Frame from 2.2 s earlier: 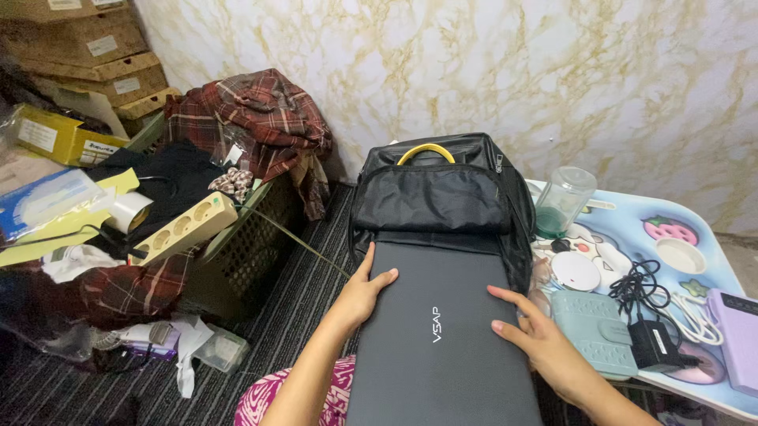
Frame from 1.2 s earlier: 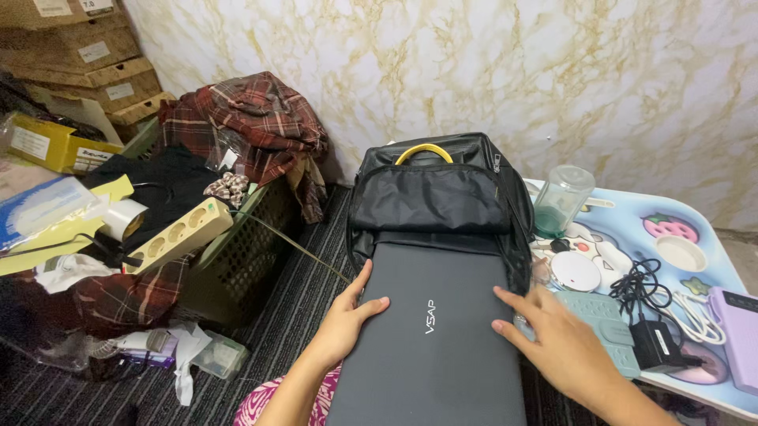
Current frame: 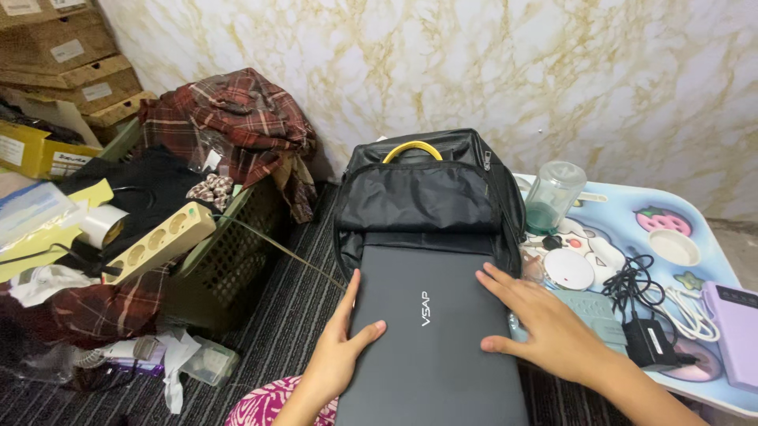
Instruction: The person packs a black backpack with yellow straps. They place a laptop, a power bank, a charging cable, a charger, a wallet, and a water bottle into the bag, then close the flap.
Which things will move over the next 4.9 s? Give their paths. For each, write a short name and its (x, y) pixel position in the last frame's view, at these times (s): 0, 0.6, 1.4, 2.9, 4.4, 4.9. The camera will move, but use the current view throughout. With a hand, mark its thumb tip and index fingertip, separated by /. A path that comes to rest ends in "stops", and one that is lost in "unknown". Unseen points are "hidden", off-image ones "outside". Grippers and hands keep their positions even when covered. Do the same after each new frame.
gray laptop: (428, 327) (429, 317) (428, 311) (424, 299) (428, 268) (425, 265)
left hand: (385, 325)/(359, 270) (387, 313)/(347, 264) (391, 299)/(356, 255) (385, 372)/(366, 270) (383, 291)/(362, 238) (385, 312)/(370, 275)
right hand: (482, 347)/(479, 271) (489, 362)/(481, 270) (488, 366)/(473, 274) (495, 378)/(465, 288) (486, 297)/(487, 257) (484, 309)/(494, 292)

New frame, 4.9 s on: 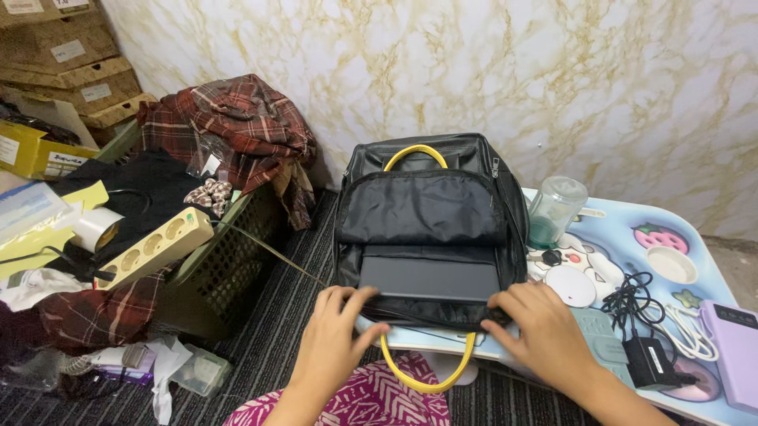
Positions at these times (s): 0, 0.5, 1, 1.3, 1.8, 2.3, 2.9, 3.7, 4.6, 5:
black backpack with yellow handles: (428, 231) (428, 231) (431, 231) (431, 227) (426, 230) (424, 226) (432, 218) (423, 213) (427, 225) (428, 230)
left hand: (386, 326)/(372, 287) (382, 322)/(377, 305) (386, 318)/(377, 309) (353, 254)/(346, 236) (367, 231)/(337, 200) (365, 226)/(341, 200) (392, 192)/(375, 146) (397, 199)/(405, 154) (417, 189)/(418, 145) (389, 181)/(401, 142)
right hand: (487, 325)/(497, 308) (490, 328)/(500, 317) (491, 316)/(497, 303) (496, 252)/(506, 227) (462, 227)/(490, 188) (460, 210)/(465, 188) (471, 140)/(469, 126) (432, 203)/(413, 170) (426, 192)/(432, 140) (440, 188)/(442, 142)

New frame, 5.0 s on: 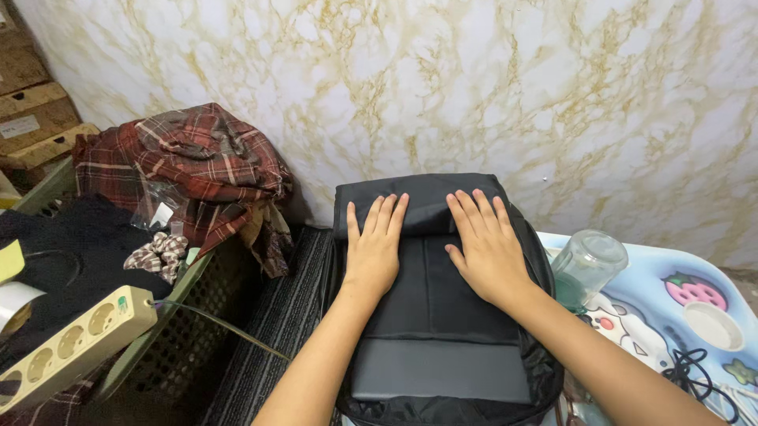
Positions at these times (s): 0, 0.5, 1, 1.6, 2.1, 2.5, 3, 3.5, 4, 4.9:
lilac power bank: outside outside outside outside outside outside outside outside outside (575, 336)
left hand: (387, 237)/(401, 193) (420, 260)/(410, 205) (606, 385)/(598, 318) outside outside outside outside outside outside/(749, 353) (542, 377)/(513, 331)
right hand: (449, 248)/(451, 197) (462, 262)/(474, 199) (633, 384)/(671, 309) outside outside outside outside outside outside (697, 359)/(650, 302)

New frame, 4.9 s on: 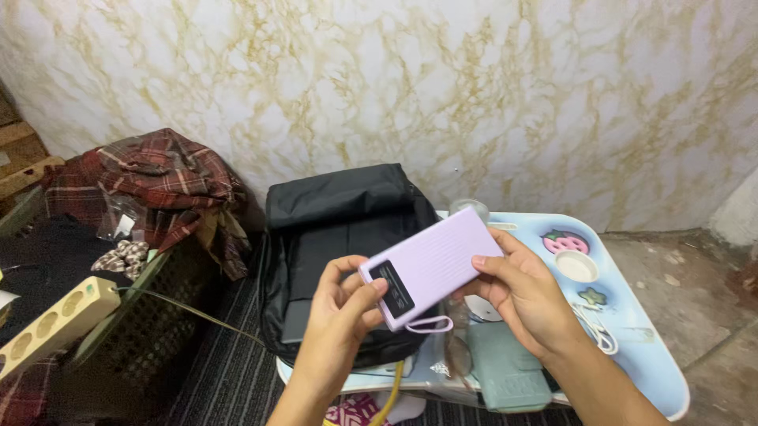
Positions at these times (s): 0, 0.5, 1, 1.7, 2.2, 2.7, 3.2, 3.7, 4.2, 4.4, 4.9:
lilac power bank: (431, 267) (390, 267) (385, 270) (375, 268) (385, 247) (395, 237) (394, 235) (396, 231) stops
left hand: (377, 284)/(369, 262) (359, 297)/(362, 274) (373, 299)/(357, 283) (373, 316)/(351, 267) (385, 289)/(366, 250) (395, 271)/(377, 235) (384, 258)/(381, 242) (389, 253)/(383, 238) (386, 250)/(384, 235) (387, 250)/(389, 236) (379, 244)/(379, 235)
right hand: (478, 257)/(461, 229) (416, 239)/(415, 228) (398, 245)/(402, 234) (387, 317)/(397, 275) (394, 285)/(397, 261) (405, 268)/(404, 246) (415, 276)/(406, 262) (416, 271)/(404, 253) (418, 272)/(408, 250) (416, 270)/(410, 249) (426, 273)/(418, 252)

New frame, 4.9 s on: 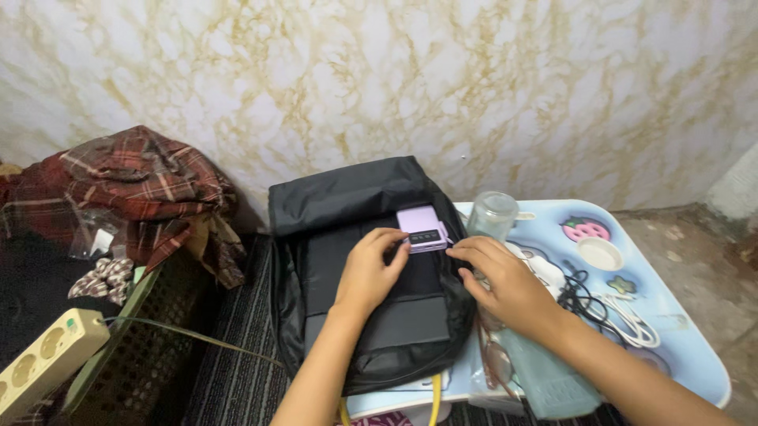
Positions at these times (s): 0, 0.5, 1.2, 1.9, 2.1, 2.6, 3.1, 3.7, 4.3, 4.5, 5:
coiled white charging cable: (628, 319) (628, 319) (625, 322) (652, 287) (658, 286) (738, 287) (663, 290) (491, 241) (425, 232) (420, 234) (418, 229)
left hand: (407, 246)/(405, 236) (578, 324)/(581, 309) (605, 317)/(588, 294) (668, 281)/(660, 253) (661, 266)/(652, 241) (699, 235)/(710, 204) (641, 268)/(643, 233) (478, 220)/(475, 207) (407, 240)/(397, 222) (405, 234)/(397, 221) (410, 224)/(396, 217)
right hand: (463, 276)/(452, 254) (618, 299)/(621, 266) (620, 329)/(643, 308) (653, 299)/(650, 285) (666, 293)/(654, 278) (748, 288)/(676, 250) (691, 298)/(609, 293) (533, 256)/(517, 238) (448, 234)/(449, 216) (443, 240)/(446, 226) (425, 250)/(434, 220)

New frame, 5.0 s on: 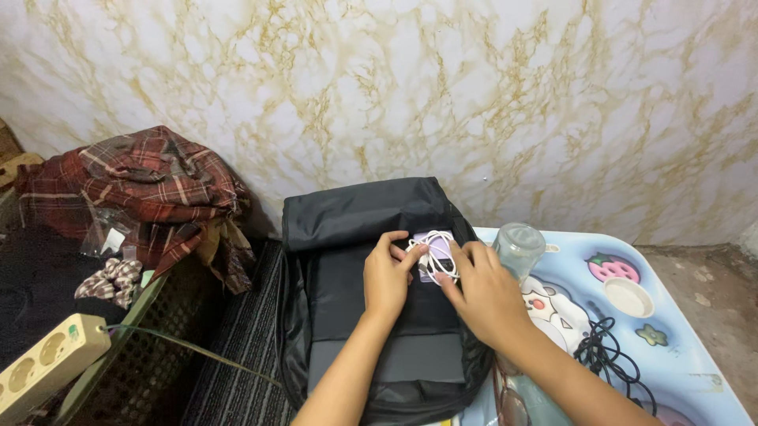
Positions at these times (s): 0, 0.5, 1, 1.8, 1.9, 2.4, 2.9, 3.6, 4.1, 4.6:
coiled white charging cable: (434, 254) (428, 243) (430, 245) (433, 238) stops
black charger with cord: (609, 361) (609, 361) (609, 361) (609, 361) (609, 361) (609, 361) (609, 361) (609, 361) (622, 384) (641, 365)
left hand: (426, 248)/(410, 238) (400, 239)/(406, 231) (413, 246)/(403, 233) (415, 248)/(411, 232) (414, 248)/(412, 233) (421, 255)/(412, 235) (427, 257)/(411, 237) (587, 345)/(581, 324) (602, 356)/(585, 340) (617, 337)/(608, 316)
right hand: (440, 278)/(451, 247) (442, 283)/(427, 260) (439, 274)/(433, 253) (429, 289)/(429, 255) (429, 289)/(430, 254) (434, 287)/(431, 249) (473, 312)/(469, 272) (635, 387)/(648, 338) (612, 423)/(632, 356) (653, 384)/(657, 342)

